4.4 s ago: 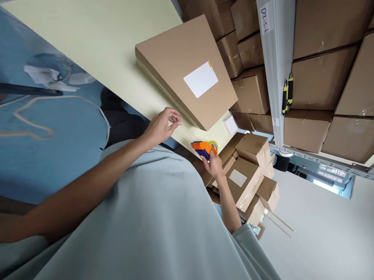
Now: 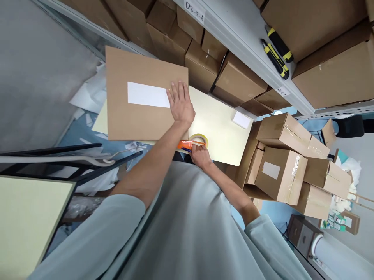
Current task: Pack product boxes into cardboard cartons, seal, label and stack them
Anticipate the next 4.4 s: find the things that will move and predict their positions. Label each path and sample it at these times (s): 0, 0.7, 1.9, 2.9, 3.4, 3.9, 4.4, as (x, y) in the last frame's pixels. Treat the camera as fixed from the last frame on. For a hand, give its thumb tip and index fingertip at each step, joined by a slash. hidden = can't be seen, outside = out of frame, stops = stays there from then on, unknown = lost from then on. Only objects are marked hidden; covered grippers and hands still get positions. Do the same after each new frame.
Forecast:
brown cardboard carton with white label: (147, 95) (155, 95) (171, 111) (161, 105) (161, 100) (164, 101) (161, 112)
orange and blue tape dispenser: (192, 144) (227, 141) (199, 155) (204, 139) (197, 148) (231, 145) (218, 132)
left hand: (201, 101)/(187, 80) (199, 111)/(196, 94) (211, 137)/(214, 134) (209, 123)/(210, 109) (201, 133)/(211, 126) (197, 136)/(210, 129) (193, 148)/(203, 142)
right hand: (190, 151)/(193, 148) (224, 149)/(228, 147) (200, 164)/(205, 159) (204, 148)/(207, 144) (201, 155)/(201, 152) (230, 152)/(233, 150) (224, 140)/(223, 136)

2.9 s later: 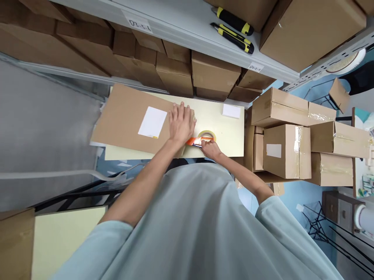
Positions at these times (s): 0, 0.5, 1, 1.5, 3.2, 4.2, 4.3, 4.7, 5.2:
brown cardboard carton with white label: (141, 121) (141, 116) (144, 116) (146, 127) (134, 134) (150, 124) stops
orange and blue tape dispenser: (201, 140) (197, 150) (230, 137) (213, 129) outside hidden hidden hidden (186, 10)
left hand: (194, 123)/(192, 110) (191, 135)/(199, 125) (190, 138)/(200, 129) (189, 151)/(198, 142) (176, 69)/(178, 47) (155, 153)/(124, 151) stops
right hand: (201, 148)/(203, 144) (201, 155)/(200, 152) (228, 145)/(231, 141) (218, 135)/(216, 131) (170, 1)/outside (196, 144)/(197, 141) (195, 144)/(196, 141) (194, 137)/(195, 132) (195, 132)/(193, 130)

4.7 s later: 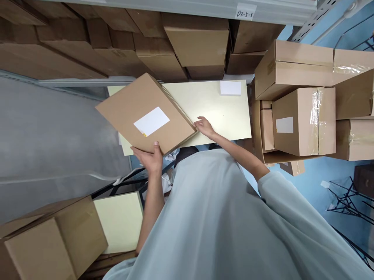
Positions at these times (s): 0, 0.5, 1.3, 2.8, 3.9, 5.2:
brown cardboard carton with white label: (146, 115) (148, 116) (163, 101) (147, 108) (186, 136) (280, 186)
left hand: (158, 143)/(131, 146) (158, 143)/(131, 146) (183, 131)/(177, 126) (155, 108)/(128, 89) (163, 125)/(165, 111) (272, 174)/(274, 168)
right hand: (194, 123)/(195, 118) (193, 118)/(192, 116) (189, 109)/(191, 82) (164, 115)/(177, 99) (224, 164)/(228, 156) (285, 206)/(279, 203)

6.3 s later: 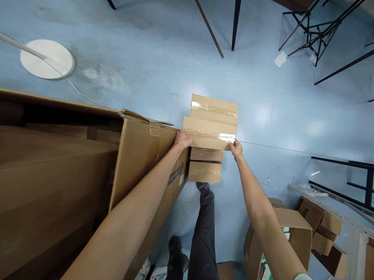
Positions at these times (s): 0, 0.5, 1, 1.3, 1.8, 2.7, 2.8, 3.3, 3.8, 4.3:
left hand: (191, 139)/(185, 131) (208, 172)/(206, 164) (182, 276)/(182, 261) outside unknown

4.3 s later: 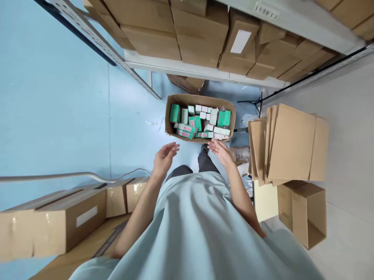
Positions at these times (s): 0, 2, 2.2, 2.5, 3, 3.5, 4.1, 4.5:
green and pink product box: (186, 130) (187, 132) (188, 133) (190, 129) (206, 130) (215, 172) (229, 264) outside
left hand: (177, 148)/(176, 144) (182, 133)/(179, 130) unknown
right hand: (213, 141)/(212, 141) (195, 130)/(196, 130) (196, 130)/(197, 130) (201, 131)/(201, 131) (218, 137)/(217, 134) (221, 186)/(225, 177) outside/(231, 273) outside

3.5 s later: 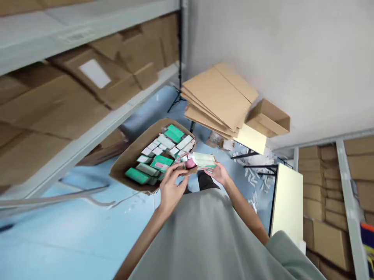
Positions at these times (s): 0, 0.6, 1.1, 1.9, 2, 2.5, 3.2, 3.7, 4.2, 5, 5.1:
green and pink product box: (199, 162) (269, 186) (305, 203) (318, 191) (318, 190) (323, 195) (322, 213) (304, 200) (309, 199) stops
left hand: (187, 173)/(188, 172) (265, 186)/(263, 174) (292, 193)/(288, 185) (305, 180)/(306, 180) (305, 179)/(305, 179) (312, 185)/(310, 187) (319, 206)/(314, 202) (301, 199)/(308, 198) (305, 196)/(307, 197) stops
right hand: (213, 163)/(211, 157) (270, 191)/(267, 184) (310, 218)/(307, 212) (324, 205)/(321, 206) (325, 204)/(320, 204) (329, 207)/(324, 206) (319, 228)/(315, 225) (296, 205)/(295, 206) (305, 203)/(304, 203) (306, 198)/(307, 201) (303, 196)/(305, 200)

